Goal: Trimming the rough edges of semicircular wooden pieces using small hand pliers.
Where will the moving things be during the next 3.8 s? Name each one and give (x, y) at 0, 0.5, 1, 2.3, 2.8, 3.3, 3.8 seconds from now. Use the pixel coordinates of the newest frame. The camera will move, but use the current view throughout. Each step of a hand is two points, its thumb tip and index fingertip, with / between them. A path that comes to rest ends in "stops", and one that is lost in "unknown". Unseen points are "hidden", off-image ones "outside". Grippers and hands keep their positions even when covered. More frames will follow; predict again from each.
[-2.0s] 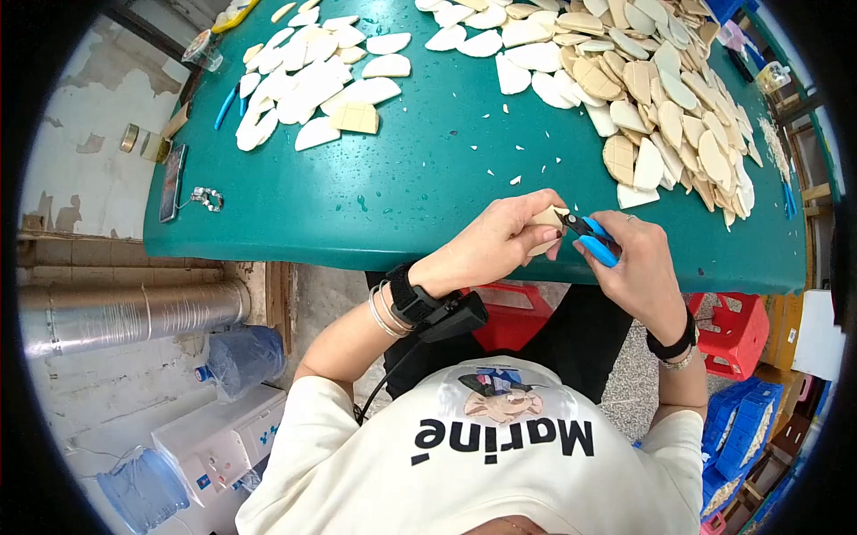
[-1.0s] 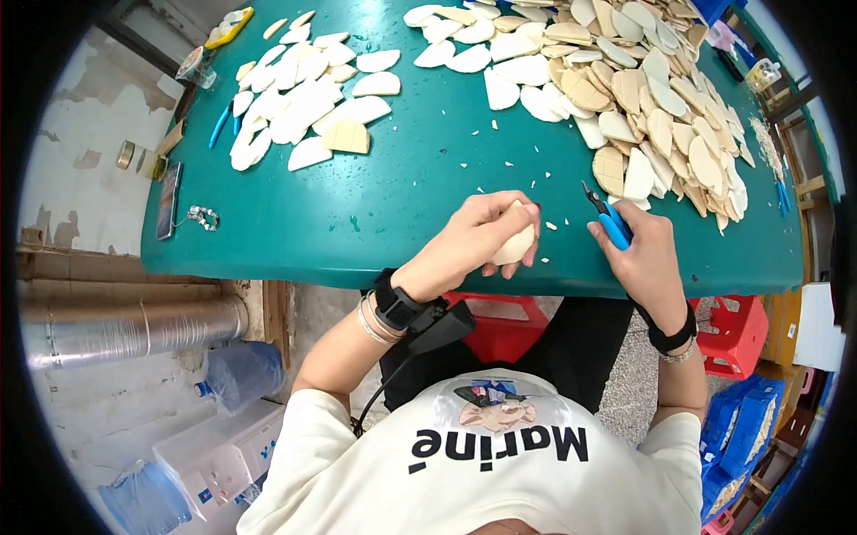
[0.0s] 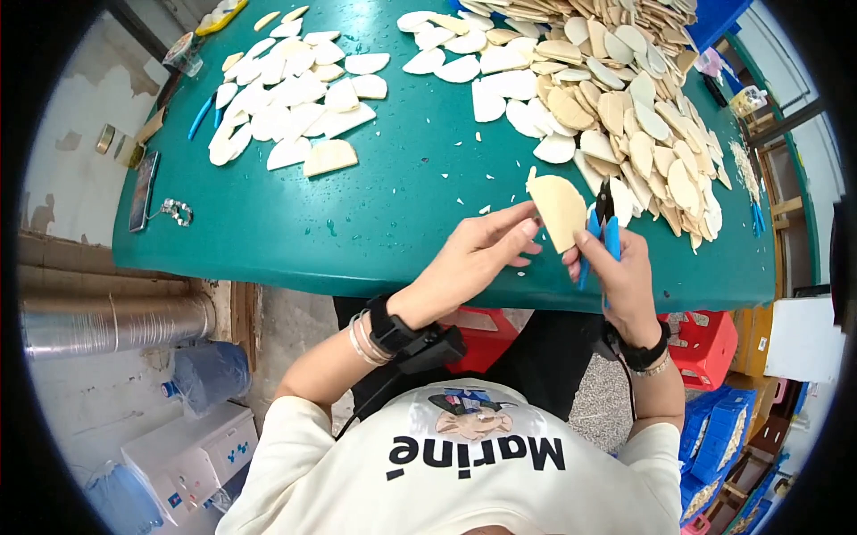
blue-handled cutting pliers: (604, 225) (560, 245) (562, 246) (618, 223) (636, 213) (557, 312) (570, 249)
tan semicircular wooden piece: (557, 210) (516, 245) (516, 248) (479, 234) (293, 122) (309, 117) (309, 117)
white semicircular wooden piece: (621, 201) (621, 201) (621, 201) (621, 201) (621, 202) (531, 268) (517, 253)
left hand: (531, 224)/(545, 219) (526, 234)/(535, 228) (529, 243)/(539, 228) (498, 200)/(501, 221) (259, 73)/(285, 70) (531, 226)/(549, 267) (529, 244)/(542, 233)
right hand: (580, 231)/(568, 246) (560, 258)/(568, 229) (563, 261)/(567, 229) (611, 226)/(626, 232) (617, 217)/(640, 216) (571, 279)/(568, 261) (568, 264)/(564, 234)

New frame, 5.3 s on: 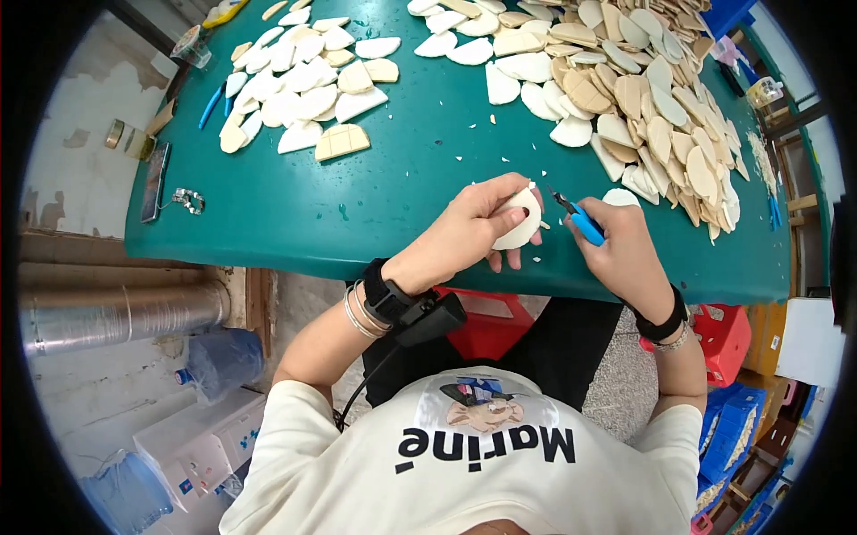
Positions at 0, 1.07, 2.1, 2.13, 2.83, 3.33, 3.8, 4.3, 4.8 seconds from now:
blue-handled cutting pliers: (581, 221) (573, 221) (583, 214) (586, 208) (659, 210) (576, 213) (529, 220) (466, 270) (410, 313)
white semicircular wooden piece: (517, 221) (524, 219) (528, 215) (525, 214) (290, 89) hidden hidden hidden hidden
white semicircular wooden piece: hidden hidden hidden hidden hidden (489, 174) (478, 278) (429, 322) (391, 355)
left hand: (527, 213)/(542, 208) (534, 215)/(548, 204) (539, 211)/(549, 202) (539, 211)/(549, 203) (245, 49)/(283, 41) (466, 157)/(488, 135) (476, 274)/(478, 251) (351, 344)/(342, 333) (382, 352)/(372, 339)
right hand: (580, 231)/(583, 228) (580, 227)/(582, 216) (586, 221)/(592, 217) (586, 219)/(593, 216) (650, 210)/(663, 195) (545, 225)/(547, 206) (495, 230)/(494, 221) (334, 349)/(347, 345) (392, 324)/(380, 313)

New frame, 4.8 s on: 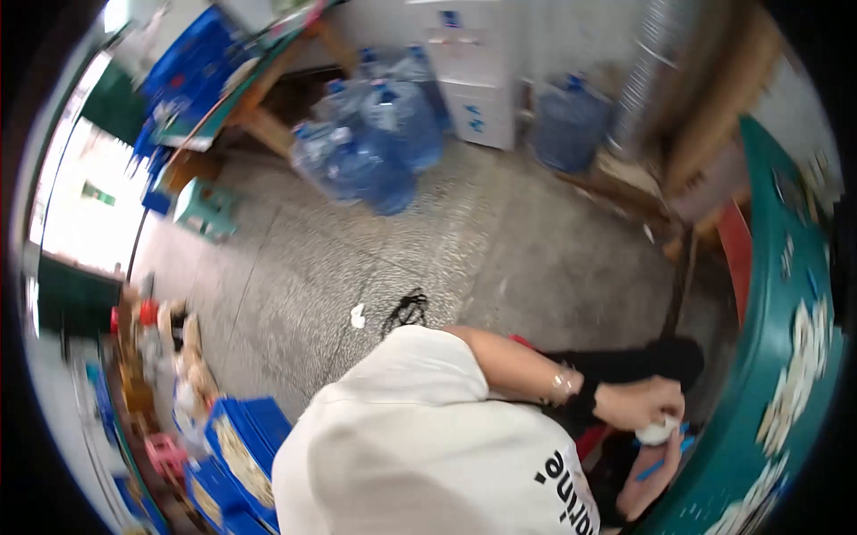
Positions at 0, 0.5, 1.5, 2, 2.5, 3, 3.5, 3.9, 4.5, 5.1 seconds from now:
blue-handled cutting pliers: (672, 451) (636, 453) (604, 442) (605, 447) (607, 447) (602, 448) (604, 473) outside outside outside
white semicircular wooden piece: (655, 431) (615, 427) (601, 421) (603, 422) (602, 422) (599, 421) (629, 414) (752, 409) hidden hidden
left hand: (663, 427)/(673, 420) (620, 424)/(628, 428) (610, 424)/(613, 427) (610, 424)/(614, 430) (610, 423)/(614, 430) (607, 422)/(611, 428) (649, 416)/(633, 421) (775, 403)/(754, 412) outside outside
right hand: (672, 436)/(673, 418) (632, 442)/(629, 439) (600, 452)/(613, 448) (601, 456)/(614, 451) (606, 457)/(613, 452) (600, 458)/(602, 455) (599, 480)/(603, 484) outside outside outside

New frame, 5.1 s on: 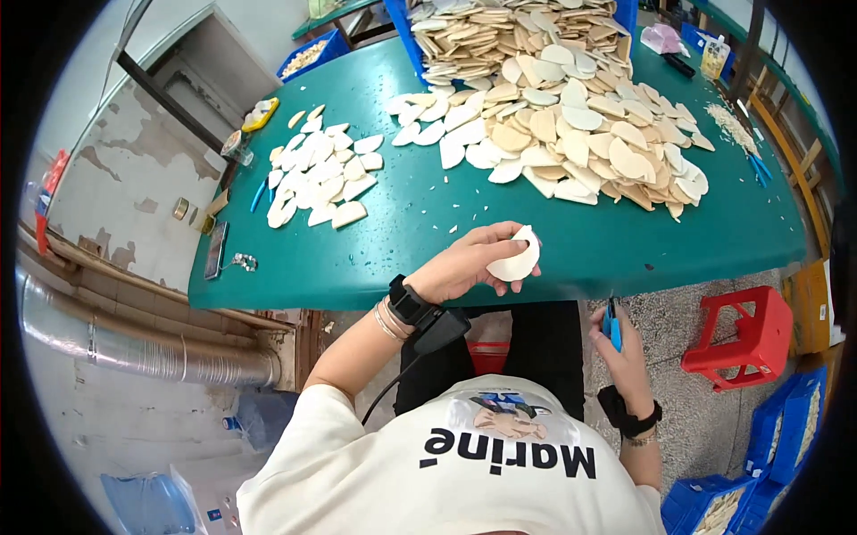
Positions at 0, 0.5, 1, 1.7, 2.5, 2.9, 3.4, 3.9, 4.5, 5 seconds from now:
blue-handled cutting pliers: (612, 325) (520, 244) (508, 244) (494, 240) (488, 237) (488, 239) (485, 239) (494, 215) (526, 218) (526, 165)
white semicircular wooden piece: (516, 257) (465, 251) (464, 253) (454, 252) (449, 250) (447, 249) (446, 242) (425, 241) (354, 220) hidden
left hand: (525, 242)/(536, 245) (470, 237)/(485, 234) (466, 238)/(482, 233) (454, 238)/(470, 229) unknown
right hand: (597, 330)/(599, 318) (525, 257)/(531, 240) (515, 256)/(518, 236) (505, 249)/(506, 229) (498, 250)/(498, 230) (499, 249)/(497, 227) (493, 243)/(497, 235) (491, 223)/(507, 224) (536, 228)/(544, 217) (525, 169)/(530, 159)

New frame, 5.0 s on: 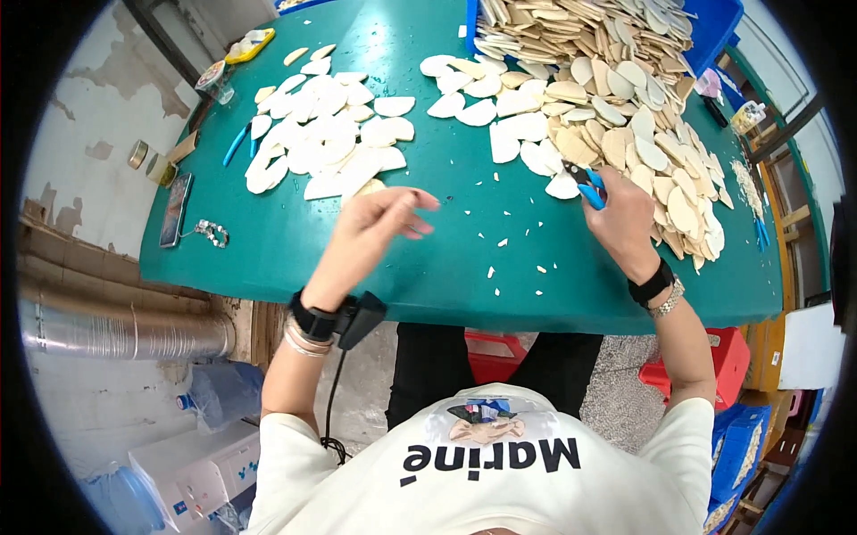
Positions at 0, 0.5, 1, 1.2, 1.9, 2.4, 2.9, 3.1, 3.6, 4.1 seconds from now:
blue-handled cutting pliers: (588, 186) (570, 209) (543, 224) (541, 226) (534, 231) (525, 233) (547, 201) (541, 233) (558, 205) (518, 287)
cream semicircular wooden piece: hidden (494, 233) (495, 238) (497, 237) (491, 241) (482, 241) (483, 245) (455, 238) (334, 139) hidden
white semicircular wooden piece: (561, 186) (561, 186) (561, 186) (561, 186) (561, 186) (561, 186) (561, 186) (561, 186) (558, 184) (509, 236)
left hand: (413, 200)/(429, 186) (493, 207)/(514, 212) (499, 224)/(512, 213) (501, 225)/(514, 214) (494, 231)/(510, 221) (485, 233)/(501, 225) (493, 222)/(502, 236) (465, 204)/(471, 234) (271, 115)/(286, 93) (496, 214)/(521, 222)
right hand: (586, 191)/(593, 181) (552, 220)/(553, 210) (551, 240)/(546, 212) (549, 240)/(546, 214) (545, 244)/(552, 227) (538, 247)/(545, 239) (521, 217)/(542, 229) (534, 244)/(554, 245) (584, 201)/(580, 186) (547, 257)/(527, 231)

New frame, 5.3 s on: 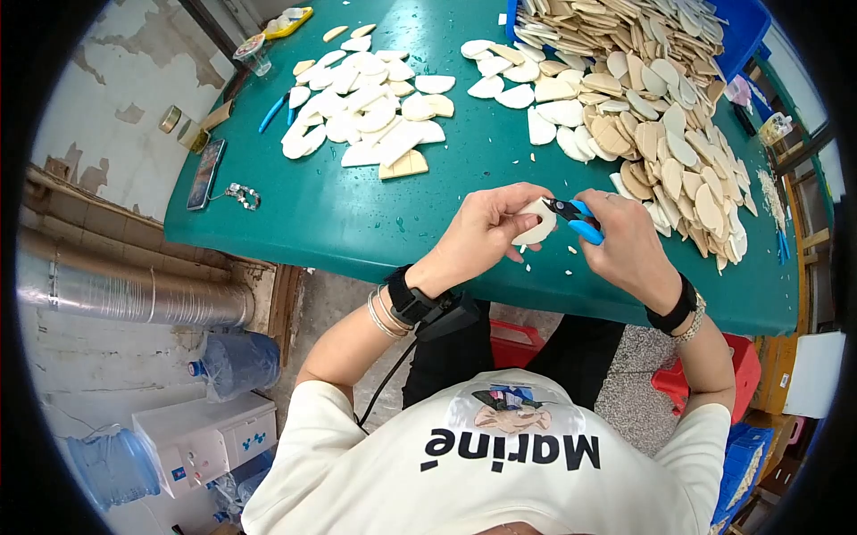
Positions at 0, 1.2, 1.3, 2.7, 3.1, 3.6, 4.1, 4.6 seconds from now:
blue-handled cutting pliers: (577, 219) (568, 224) (568, 224) (593, 212) (615, 228) (629, 156) (588, 226) (571, 217)
white semicircular wooden piece: (534, 223) (527, 226) (525, 224) (515, 220) (445, 178) hidden hidden hidden
tan semicircular wooden piece: hidden hidden hidden hidden hidden hidden (537, 197) (526, 220)
left hand: (538, 220)/(553, 200) (526, 221)/(542, 202) (525, 218)/(542, 201) (532, 199)/(533, 207) (442, 141)/(453, 164) (357, 99)/(393, 111) (526, 164)/(553, 171) (534, 207)/(548, 205)
right hand: (582, 230)/(584, 209) (581, 238)/(586, 231) (578, 239)/(585, 235) (586, 220)/(596, 231) (623, 242)/(629, 241) (643, 164)/(648, 162) (561, 228)/(561, 233) (573, 229)/(577, 206)

